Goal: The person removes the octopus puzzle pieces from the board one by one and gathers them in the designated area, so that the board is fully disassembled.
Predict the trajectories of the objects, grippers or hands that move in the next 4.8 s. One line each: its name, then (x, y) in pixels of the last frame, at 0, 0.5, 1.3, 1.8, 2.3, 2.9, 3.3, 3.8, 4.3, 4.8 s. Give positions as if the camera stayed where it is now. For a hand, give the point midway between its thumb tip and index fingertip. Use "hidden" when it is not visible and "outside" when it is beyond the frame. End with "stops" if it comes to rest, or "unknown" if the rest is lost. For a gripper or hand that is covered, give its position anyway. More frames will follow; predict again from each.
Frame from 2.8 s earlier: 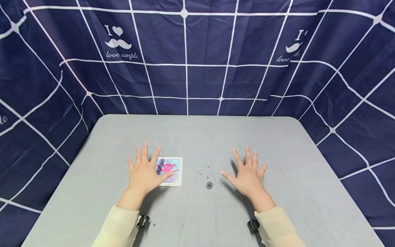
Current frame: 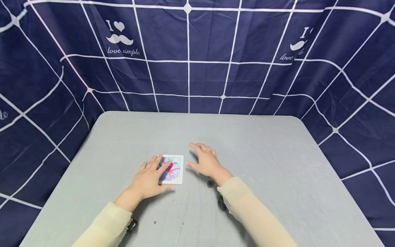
right hand: (193, 153) (188, 156) (185, 160) (183, 161) (183, 162) (182, 162) (183, 161) (183, 160) (183, 159) (186, 158)

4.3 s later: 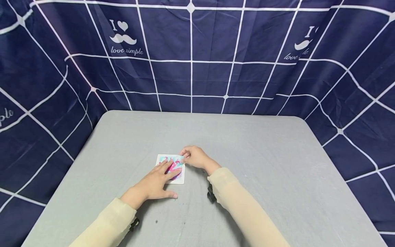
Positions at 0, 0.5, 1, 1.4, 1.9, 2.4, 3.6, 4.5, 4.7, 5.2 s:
blue and pink octopus puzzle piece: (180, 159) (183, 157) (191, 156) (198, 156) (208, 157) (214, 161) stops
right hand: (186, 159) (189, 158) (197, 155) (205, 155) (215, 157) (221, 160) (225, 162) (212, 157) (205, 158) (190, 160)

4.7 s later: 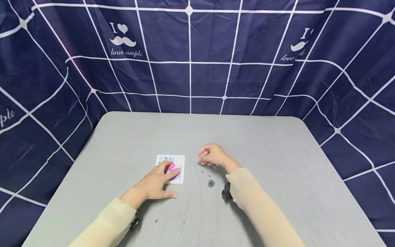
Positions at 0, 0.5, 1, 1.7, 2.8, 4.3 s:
right hand: (204, 158) (189, 160) (183, 159) stops

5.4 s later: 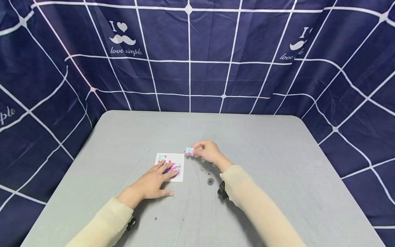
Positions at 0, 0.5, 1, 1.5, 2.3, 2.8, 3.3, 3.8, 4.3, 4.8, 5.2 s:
blue and pink octopus puzzle piece: (189, 152) (197, 155) (198, 156) (199, 157) (200, 159) stops
right hand: (199, 152) (206, 155) (207, 156) (208, 157) (210, 159) (211, 160) (211, 158) (203, 156) (191, 155) (180, 156) (175, 156)

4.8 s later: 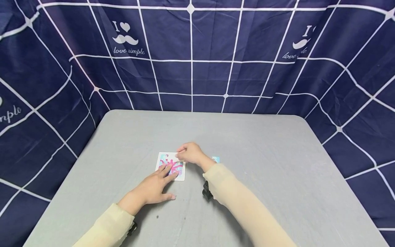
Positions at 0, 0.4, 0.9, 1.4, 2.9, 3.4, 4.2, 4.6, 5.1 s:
right hand: (182, 155) (177, 155) (174, 155) stops

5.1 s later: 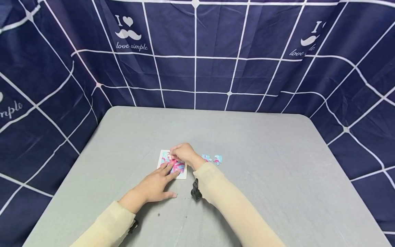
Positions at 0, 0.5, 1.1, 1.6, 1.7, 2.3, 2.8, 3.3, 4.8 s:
blue and pink octopus puzzle piece: (166, 156) (165, 156) (165, 154) (173, 148) (176, 147) (190, 150) (194, 153) (194, 156) (194, 159)
right hand: (176, 152) (175, 154) (174, 153) (181, 147) (184, 146) (197, 149) (201, 152) (201, 154) (197, 152)

